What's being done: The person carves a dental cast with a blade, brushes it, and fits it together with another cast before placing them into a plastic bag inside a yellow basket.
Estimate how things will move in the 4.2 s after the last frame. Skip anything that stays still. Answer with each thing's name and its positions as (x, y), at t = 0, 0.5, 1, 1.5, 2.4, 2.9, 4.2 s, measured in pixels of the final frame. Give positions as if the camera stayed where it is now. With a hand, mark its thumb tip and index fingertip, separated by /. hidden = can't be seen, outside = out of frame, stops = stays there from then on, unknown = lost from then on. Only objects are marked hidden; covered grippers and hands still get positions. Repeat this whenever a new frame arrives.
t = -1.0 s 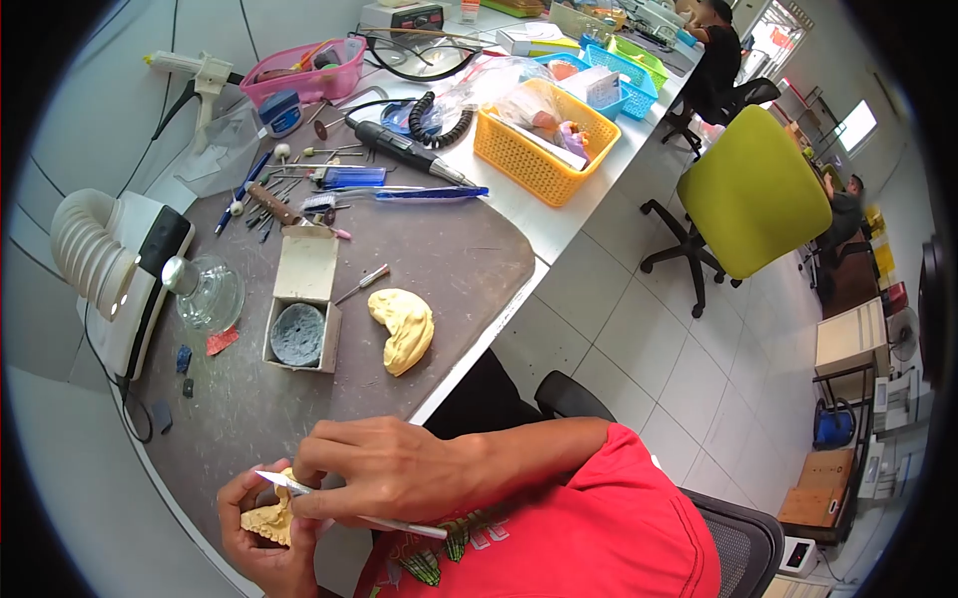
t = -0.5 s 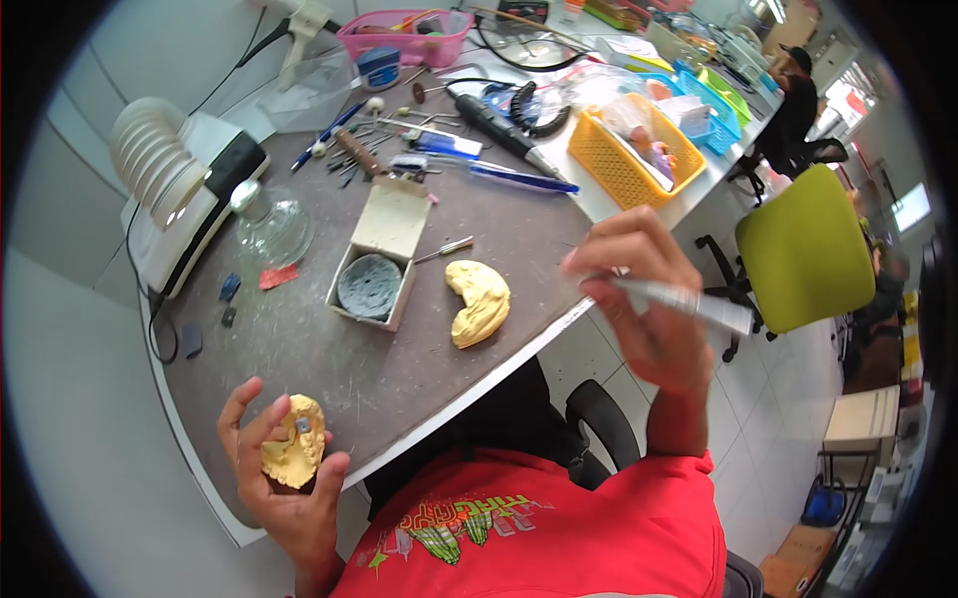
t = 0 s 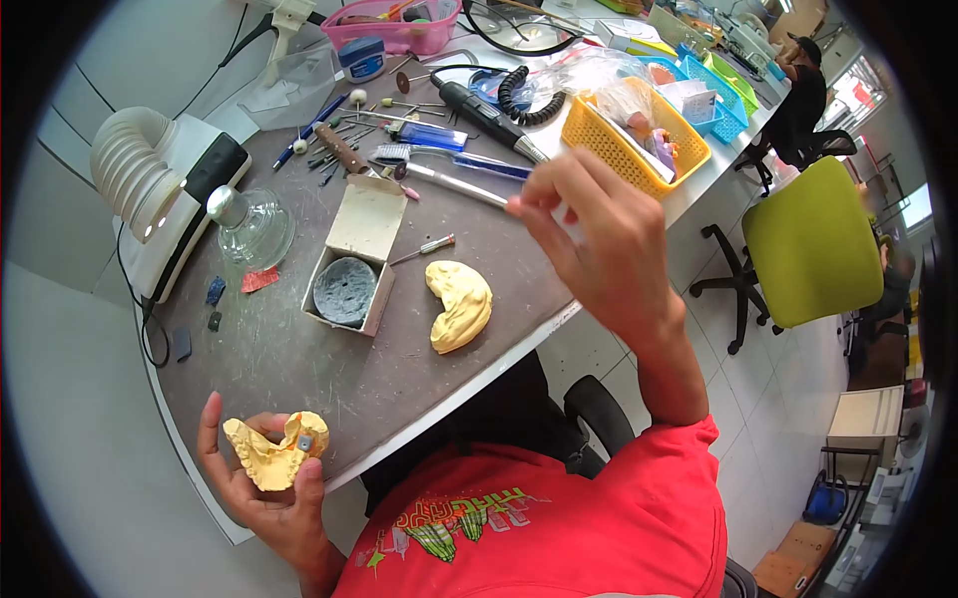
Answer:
yellow dental cast with blue-gray tooth: (275, 453) (304, 430) (349, 390) (367, 386) (388, 383) (388, 376) (679, 118)
plain yellow dental cast: (461, 305) (457, 307) (510, 308) (508, 303) (428, 363) (423, 357) (679, 86)
left hand: (318, 450)/(206, 393) (301, 468)/(245, 357) (369, 428)/(276, 325) (344, 448)/(331, 327) (378, 445)/(342, 328) (425, 438)/(354, 328) (636, 251)/(584, 193)
right hand: (514, 232)/(524, 191) (481, 350)/(451, 319) (541, 245)/(471, 257) (519, 362)/(449, 247) (435, 423)/(394, 309) (430, 453)/(393, 343) (687, 98)/(678, 70)

